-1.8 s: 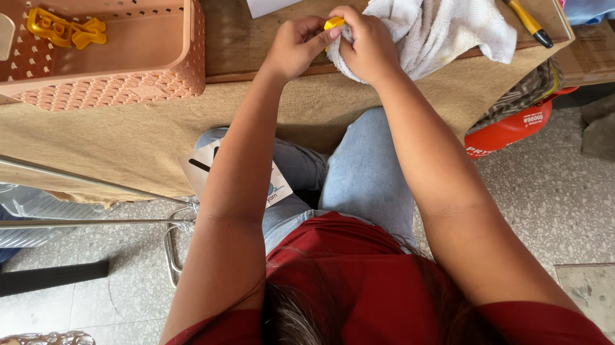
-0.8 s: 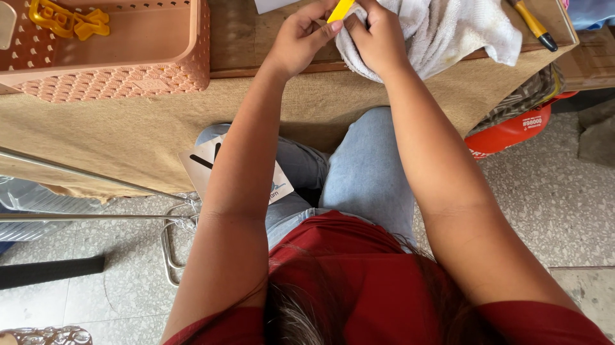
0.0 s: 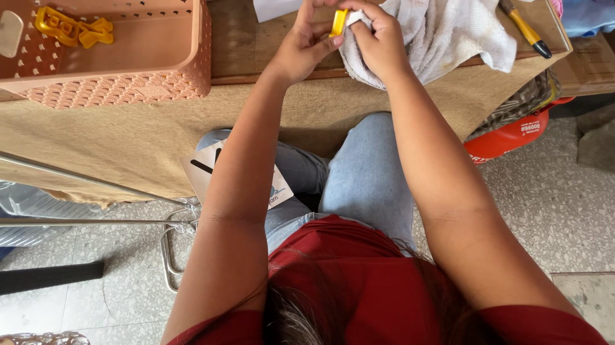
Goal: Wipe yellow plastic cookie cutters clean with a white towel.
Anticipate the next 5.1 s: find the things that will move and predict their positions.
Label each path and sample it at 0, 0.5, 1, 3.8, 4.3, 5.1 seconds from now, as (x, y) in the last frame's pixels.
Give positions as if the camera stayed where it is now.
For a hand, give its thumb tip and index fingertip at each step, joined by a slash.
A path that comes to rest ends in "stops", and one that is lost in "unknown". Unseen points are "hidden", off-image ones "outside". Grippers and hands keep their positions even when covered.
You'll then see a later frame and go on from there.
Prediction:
yellow plastic cookie cutter: (338, 23) (340, 24) (342, 26) outside (354, 16) (342, 23)
white towel: (435, 35) (435, 33) (435, 32) (382, 24) (446, 26) (436, 30)
left hand: (342, 36)/(333, 4) (341, 38)/(345, 14) (338, 37)/(345, 14) outside (345, 27)/(357, 7) (334, 22)/(337, 22)
right hand: (349, 24)/(344, 4) (346, 30)/(345, 18) (347, 30)/(344, 23) outside (350, 22)/(355, 10) (340, 33)/(347, 20)

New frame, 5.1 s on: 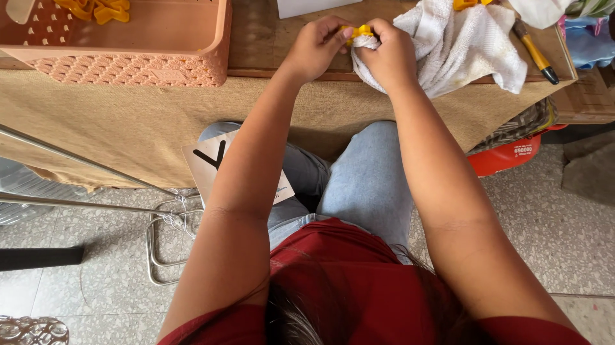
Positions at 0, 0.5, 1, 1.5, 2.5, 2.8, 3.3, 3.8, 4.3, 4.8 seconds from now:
right hand: (356, 42)/(364, 30) (358, 43)/(363, 30) (354, 45)/(362, 30) (360, 44)/(366, 26) (363, 41)/(363, 15) (365, 39)/(357, 18) (364, 40)/(361, 24) (363, 40)/(356, 21) stops

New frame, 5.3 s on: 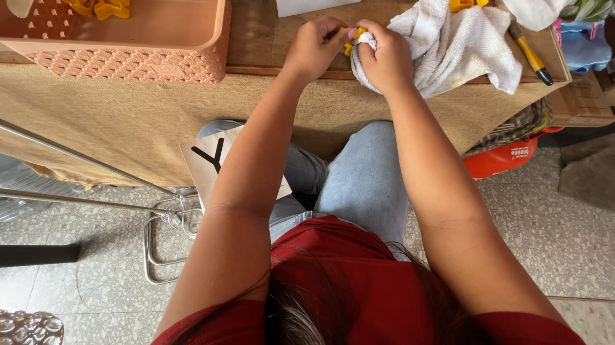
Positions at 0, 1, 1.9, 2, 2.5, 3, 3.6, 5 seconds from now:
right hand: (363, 42)/(359, 23) (353, 47)/(359, 30) (354, 49)/(359, 29) (353, 51)/(359, 30) (355, 49)/(363, 31) (359, 43)/(364, 30) (362, 45)/(365, 28) (360, 39)/(362, 25)

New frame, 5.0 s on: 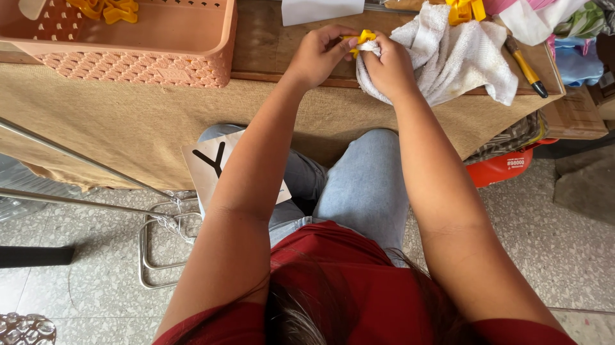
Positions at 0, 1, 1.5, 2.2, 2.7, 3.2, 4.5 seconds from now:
yellow plastic cookie cutter: (362, 39) (358, 32) (352, 36) (351, 25) (355, 32) (352, 38) (361, 42)
left hand: (353, 41)/(358, 33) (354, 40)/(355, 31) (353, 48)/(353, 35) (350, 34)/(350, 35) (355, 38)/(352, 46) stops

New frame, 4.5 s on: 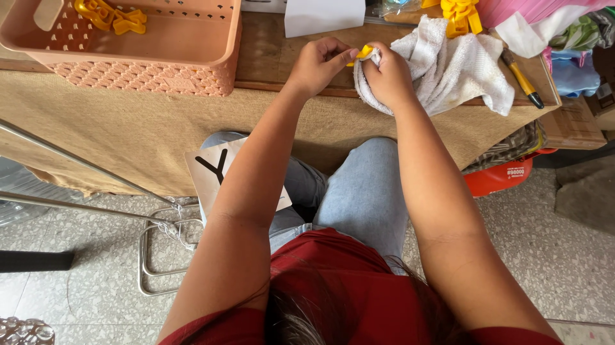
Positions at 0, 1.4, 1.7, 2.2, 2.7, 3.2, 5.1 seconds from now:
yellow plastic cookie cutter: (362, 54) (360, 53) (356, 57) (351, 53) (352, 51) hidden (387, 35)
left hand: (356, 53)/(352, 56) (353, 63)/(359, 33) (355, 69)/(361, 35) (361, 61)/(360, 43) (357, 56)/(356, 47) (357, 51)/(356, 45) (192, 64)/(185, 40)
right hand: (364, 59)/(366, 48) (365, 57)/(368, 43) (360, 61)/(366, 37) (351, 66)/(359, 44) (354, 69)/(359, 53) (356, 68)/(359, 52) (362, 67)/(368, 68)

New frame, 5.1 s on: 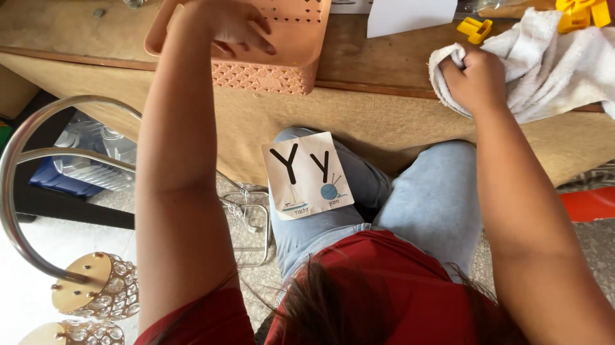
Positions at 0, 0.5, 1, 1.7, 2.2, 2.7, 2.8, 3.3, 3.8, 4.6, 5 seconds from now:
white towel: (533, 69) (545, 62) (540, 66) (552, 64) (552, 64) (548, 68) (547, 67) (549, 66) (547, 67) stops
yellow plastic cookie cutter: hidden hidden (292, 52) (292, 44) (426, 15) (431, 51) (428, 59) (427, 55) (431, 54) (426, 52) (430, 60)
left hand: (276, 55)/(272, 34) (308, 74)/(313, 52) (278, 53)/(274, 47) (288, 48)/(276, 27) (432, 27)/outside (440, 60)/(442, 25) (434, 65)/(448, 30) (426, 68)/(445, 35) (424, 68)/(447, 34) (422, 63)/(436, 44) (425, 68)/(439, 49)
right hand: (443, 59)/(450, 61) (444, 52)/(448, 50) (438, 56)/(446, 56) (444, 53)/(452, 53) (460, 46)/(450, 47) (468, 38)/(456, 40) (454, 49)/(454, 43) (445, 59)/(445, 49) (438, 64)/(445, 43) (436, 62)/(451, 41) (442, 64)/(446, 42)

